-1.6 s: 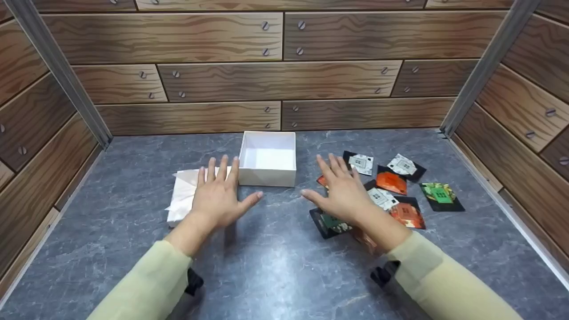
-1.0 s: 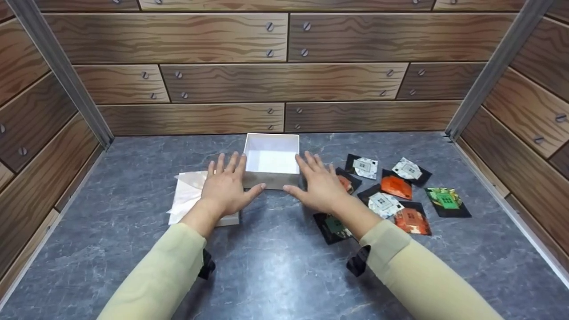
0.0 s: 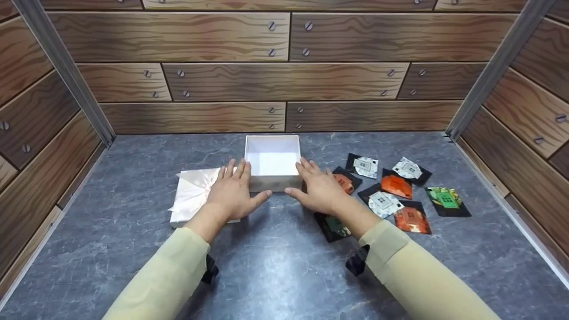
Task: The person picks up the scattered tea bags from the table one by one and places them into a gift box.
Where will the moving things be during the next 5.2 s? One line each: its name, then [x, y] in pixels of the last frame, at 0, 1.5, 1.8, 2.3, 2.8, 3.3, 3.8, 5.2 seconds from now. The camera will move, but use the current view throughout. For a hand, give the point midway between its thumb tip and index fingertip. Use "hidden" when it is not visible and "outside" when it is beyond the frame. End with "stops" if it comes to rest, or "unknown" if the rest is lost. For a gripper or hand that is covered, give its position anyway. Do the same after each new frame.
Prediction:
open white gift box: [273, 163] [277, 196] [278, 200] [280, 204] stops
left hand: [268, 180] [271, 222] [272, 228] [272, 220] [271, 200] [270, 200] unknown

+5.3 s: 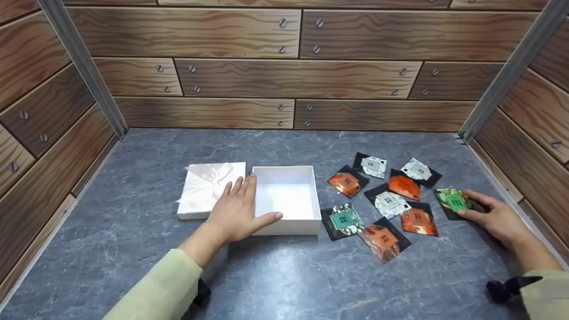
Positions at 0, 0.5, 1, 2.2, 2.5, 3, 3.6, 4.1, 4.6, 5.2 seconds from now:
green and black tea bag: [456, 204] [457, 203] [452, 198] [285, 177] [274, 183] [267, 187] [267, 191] [270, 197] stops
right hand: [462, 201] [462, 201] [463, 194] [301, 177] [289, 184] [282, 190] [283, 194] [287, 190] [323, 172] [387, 170]

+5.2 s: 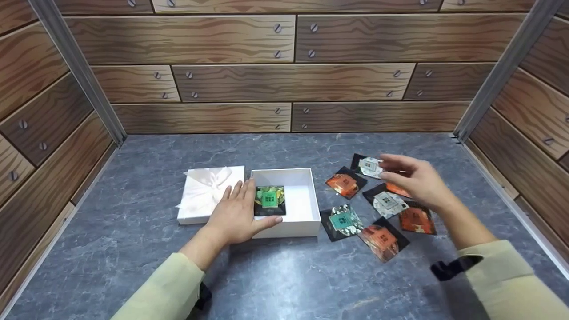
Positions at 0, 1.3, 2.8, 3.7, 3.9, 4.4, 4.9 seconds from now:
orange patterned black tea bag: [416, 219] [416, 219] [415, 216] [417, 215] [415, 214] [417, 215] [428, 197]
right hand: [384, 170] [426, 212] [426, 212] [425, 211] [424, 210] [428, 209] [440, 192]

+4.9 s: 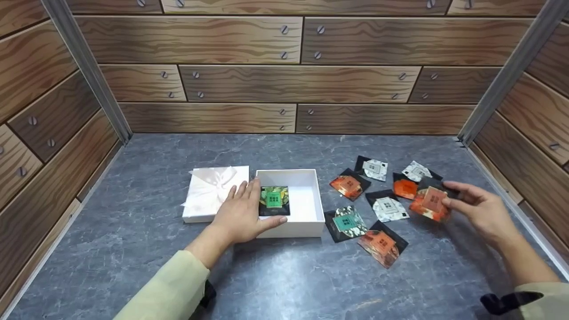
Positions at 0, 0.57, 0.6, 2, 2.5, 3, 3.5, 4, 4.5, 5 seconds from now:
orange patterned black tea bag: [433, 200] [373, 176] [369, 175] [276, 194] [274, 197] stops
right hand: [444, 195] [382, 174] [378, 174] [287, 190] [287, 193] [285, 195] [286, 195] [304, 175] [376, 157] [431, 164]

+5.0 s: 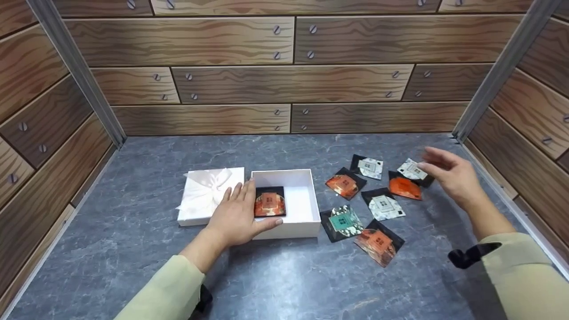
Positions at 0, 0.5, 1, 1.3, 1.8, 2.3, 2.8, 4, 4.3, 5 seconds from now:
bright orange and black tea bag: [405, 186] [405, 186] [405, 186] [404, 185] [403, 184] [404, 184] [405, 185] [410, 187] [408, 183] [363, 167]
right hand: [426, 161] [426, 176] [418, 185] [419, 184] [415, 188] [414, 189] [413, 190] [423, 186] [422, 181] [379, 167]

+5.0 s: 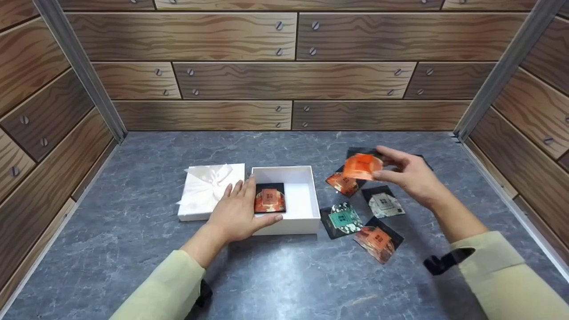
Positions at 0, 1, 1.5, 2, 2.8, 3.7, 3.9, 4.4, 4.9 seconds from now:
bright orange and black tea bag: [364, 164] [288, 183] [273, 191] [269, 194] stops
right hand: [379, 165] [304, 182] [288, 187] [281, 190] [282, 189] [378, 156] [397, 165] [398, 189] [394, 196]

